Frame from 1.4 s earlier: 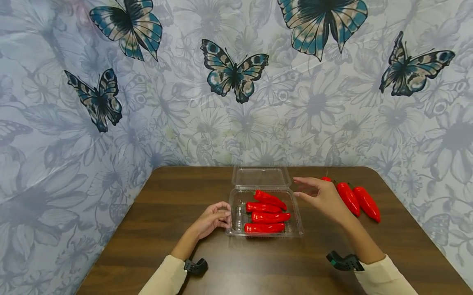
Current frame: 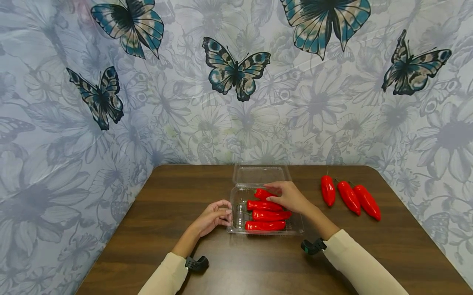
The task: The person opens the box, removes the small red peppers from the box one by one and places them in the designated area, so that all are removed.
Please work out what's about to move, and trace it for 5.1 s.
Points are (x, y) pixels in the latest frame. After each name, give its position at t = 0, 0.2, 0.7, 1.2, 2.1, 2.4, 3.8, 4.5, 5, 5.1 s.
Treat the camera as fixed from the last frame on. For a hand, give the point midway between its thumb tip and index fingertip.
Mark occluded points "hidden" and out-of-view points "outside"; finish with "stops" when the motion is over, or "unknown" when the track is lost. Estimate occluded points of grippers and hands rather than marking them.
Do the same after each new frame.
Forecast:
small red pepper: (268, 196) (268, 196) (268, 196) (270, 194) (270, 197) (271, 195) (287, 197) (303, 201) (312, 206) (314, 206)
right hand: (265, 194) (265, 195) (265, 195) (266, 194) (265, 197) (266, 194) (290, 185) (305, 187) (315, 191) (317, 191)

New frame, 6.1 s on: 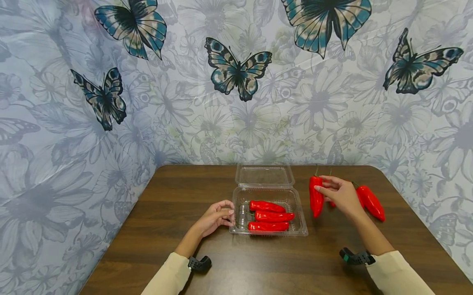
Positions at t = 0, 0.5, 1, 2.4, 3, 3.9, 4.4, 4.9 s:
small red pepper: (316, 196) (313, 192) (310, 189) (306, 187) stops
right hand: (319, 182) (316, 179) (312, 177) (308, 176) (308, 178) (309, 172) (292, 180) (274, 195)

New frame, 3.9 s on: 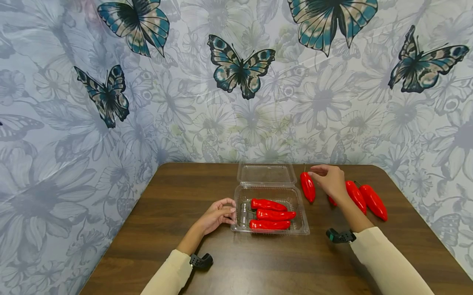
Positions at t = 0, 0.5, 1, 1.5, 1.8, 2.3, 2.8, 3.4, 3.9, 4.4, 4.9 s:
right hand: (311, 171) (295, 179) (276, 194) (264, 200) (262, 202) (263, 204) (263, 204) (263, 204) (262, 203) (262, 200) (263, 198)

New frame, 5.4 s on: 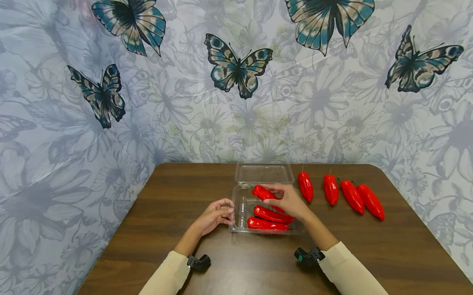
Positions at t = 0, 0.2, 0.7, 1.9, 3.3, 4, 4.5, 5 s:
small red pepper: (269, 197) (270, 195) (275, 200) (302, 206) (331, 225) (332, 231) stops
right hand: (262, 195) (264, 193) (271, 194) (301, 195) (331, 213) (328, 219) stops

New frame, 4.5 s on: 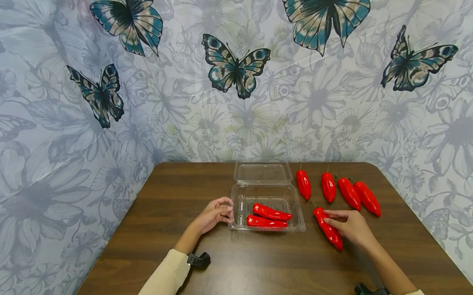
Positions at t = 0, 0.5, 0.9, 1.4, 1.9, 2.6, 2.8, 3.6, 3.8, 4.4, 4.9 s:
right hand: (325, 218) (324, 219) (325, 218) (332, 214) (327, 204) (294, 205) (285, 205) (270, 201) (267, 204) (267, 209) (266, 214)

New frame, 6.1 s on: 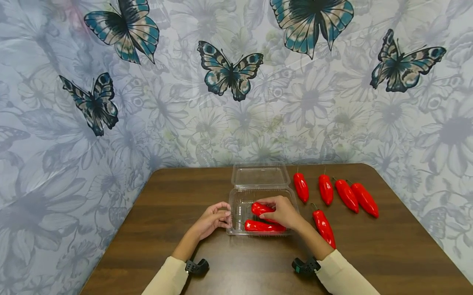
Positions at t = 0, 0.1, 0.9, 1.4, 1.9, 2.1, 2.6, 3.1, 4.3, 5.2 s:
small red pepper: (268, 212) (267, 211) (270, 204) (269, 207) (270, 207) (270, 207) (271, 205) (275, 200) (283, 192) (294, 185)
right hand: (259, 211) (258, 210) (263, 202) (262, 205) (262, 205) (262, 205) (264, 202) (268, 195) (277, 186) (288, 177)

